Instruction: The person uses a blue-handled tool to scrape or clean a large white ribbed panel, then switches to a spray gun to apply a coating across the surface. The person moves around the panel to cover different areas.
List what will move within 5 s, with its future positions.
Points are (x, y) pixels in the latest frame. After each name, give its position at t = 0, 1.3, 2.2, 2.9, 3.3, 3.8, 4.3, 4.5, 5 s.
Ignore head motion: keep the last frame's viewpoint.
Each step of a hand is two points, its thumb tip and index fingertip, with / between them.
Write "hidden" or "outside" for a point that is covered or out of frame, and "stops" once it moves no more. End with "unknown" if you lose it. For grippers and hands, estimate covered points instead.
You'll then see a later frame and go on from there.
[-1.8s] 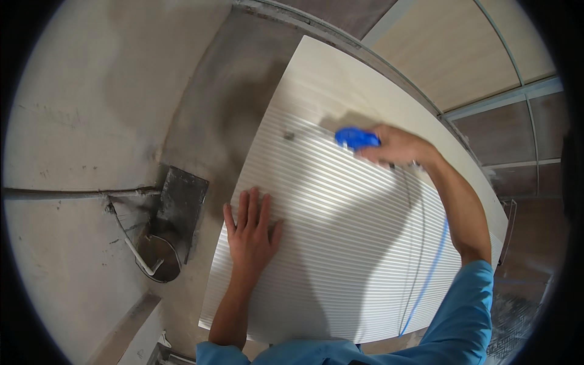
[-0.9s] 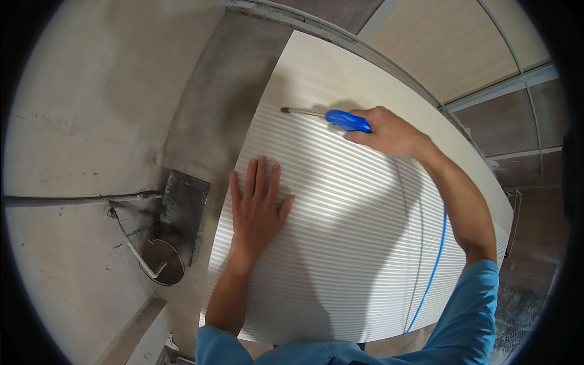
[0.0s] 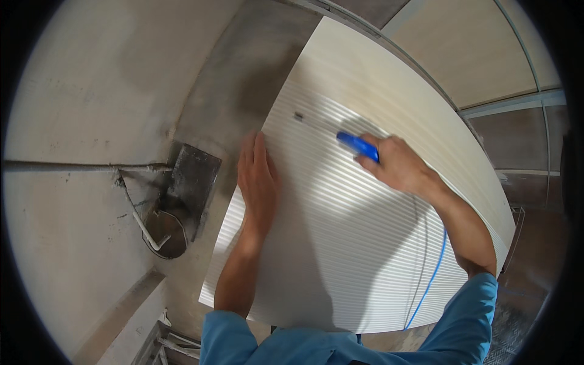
blue air blow gun: (358, 145) (368, 168) (351, 163) (372, 201) (373, 200) (378, 206) (365, 214) (324, 192) (344, 228)
left hand: (266, 155)/(259, 134) (260, 268)/(252, 250) stops
right hand: (359, 163)/(363, 155) (370, 178)/(367, 161) (361, 181)/(359, 166) (369, 208)/(365, 190) (369, 206)/(364, 186) (372, 213)/(372, 194) (361, 222)/(359, 203) (333, 206)/(330, 189) (344, 238)/(344, 223)

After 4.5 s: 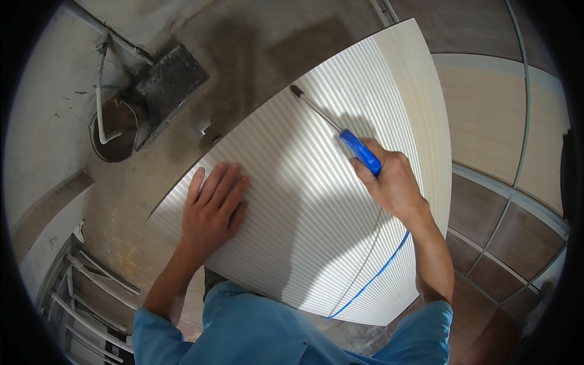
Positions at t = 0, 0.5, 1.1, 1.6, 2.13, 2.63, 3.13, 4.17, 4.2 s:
blue air blow gun: (360, 151) (357, 195) (360, 192) (367, 193) (374, 178) (373, 190) (343, 243) (287, 238) (286, 236)
left hand: (239, 203)/(243, 179) (239, 203)/(245, 176) (239, 202)/(245, 174) (243, 204)/(246, 176) (244, 204)/(246, 177) (241, 205)/(245, 177) (333, 207)/(329, 198) (236, 209)/(256, 205) (234, 201)/(254, 198)
right hand: (364, 168)/(364, 151) (354, 204)/(357, 190) (358, 204)/(362, 192) (362, 200)/(363, 183) (369, 195)/(371, 178) (368, 197)/(372, 185) (333, 271)/(337, 235) (272, 258)/(298, 231) (272, 256)/(300, 229)

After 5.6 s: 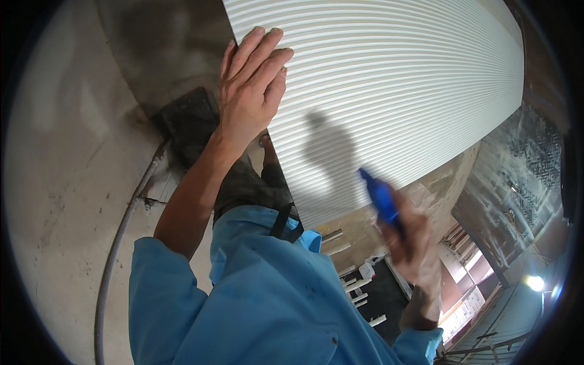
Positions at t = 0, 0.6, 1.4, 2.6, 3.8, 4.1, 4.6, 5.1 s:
blue air blow gun: (381, 197) (396, 214) (385, 223) (394, 210) (374, 234) (369, 237) (369, 232) (354, 240)
left hand: (279, 69)/(289, 53) (294, 69)/(303, 54) (308, 85)/(321, 61) (300, 131)/(331, 107) (306, 162)/(328, 129) (304, 157)/(328, 128) (304, 158)/(328, 127) (315, 162)/(330, 136)
right hand: (377, 223)/(377, 179) (397, 240)/(402, 198) (396, 244)/(398, 202) (396, 235)/(400, 198) (378, 259)/(380, 225) (371, 262)/(372, 230) (370, 259)/(374, 224) (361, 267)/(366, 231)

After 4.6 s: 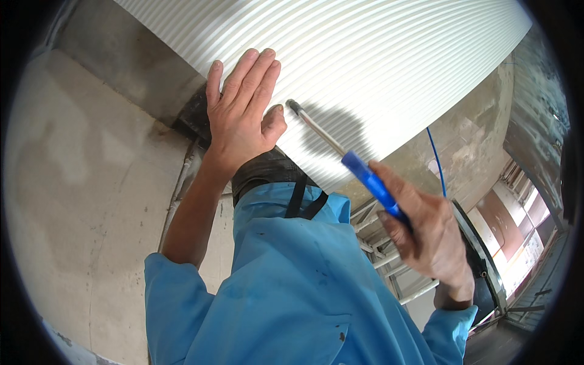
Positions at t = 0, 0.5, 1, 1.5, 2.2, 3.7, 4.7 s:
blue air blow gun: (370, 181) (349, 196) (380, 215) (384, 203) (389, 237) (411, 171) (375, 78)
left hand: (270, 109)/(276, 64) (285, 109)/(282, 72) (295, 164)/(302, 140) (315, 195)/(326, 178) (292, 190)/(307, 178) outside outside
right hand: (380, 219)/(373, 168) (372, 232)/(359, 181) (397, 241)/(391, 194) (383, 245)/(377, 200) (402, 261)/(397, 221) (407, 208)/(418, 157) (349, 138)/(357, 90)

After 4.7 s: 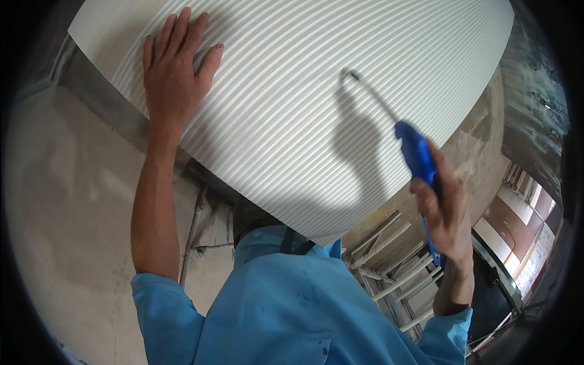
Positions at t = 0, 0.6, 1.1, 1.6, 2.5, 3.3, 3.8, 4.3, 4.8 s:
blue air blow gun: (416, 152) (420, 111) (311, 160) (283, 202) (368, 88) (291, 97) (265, 27) (104, 94) (344, 268)
left hand: (216, 47)/(206, 17) (177, 43)/(163, 22) (194, 78)/(173, 44) (256, 135)/(252, 126) (227, 61)/(246, 17) (198, 61)/(213, 25) (210, 67)/(204, 31) (99, 98)/(87, 78) (144, 144)/(124, 111)
right hand: (404, 197)/(401, 159) (421, 138)/(433, 99) (325, 218)/(315, 163) (298, 246)/(290, 184) (349, 137)/(358, 60) (312, 146)/(285, 46) (229, 112)/(236, 34) (107, 135)/(101, 68) (337, 294)/(345, 258)

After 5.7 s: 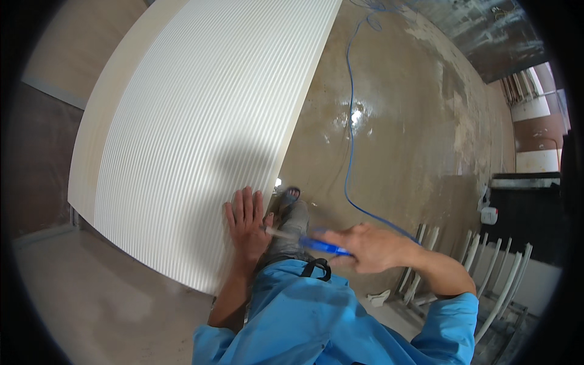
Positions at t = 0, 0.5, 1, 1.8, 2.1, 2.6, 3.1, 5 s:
blue air blow gun: (323, 246) (382, 45) (379, 27) outside outside outside outside outside
left hand: (272, 215)/(258, 192) (318, 72)/(311, 51) (326, 25)/(318, 11) (319, 1)/outside outside (202, 43)/(181, 55) (192, 25)/(175, 29) (196, 28)/(181, 26)
right hand: (334, 265)/(317, 239) (387, 56)/(380, 49) (383, 26)/(374, 21) outside outside outside outside outside

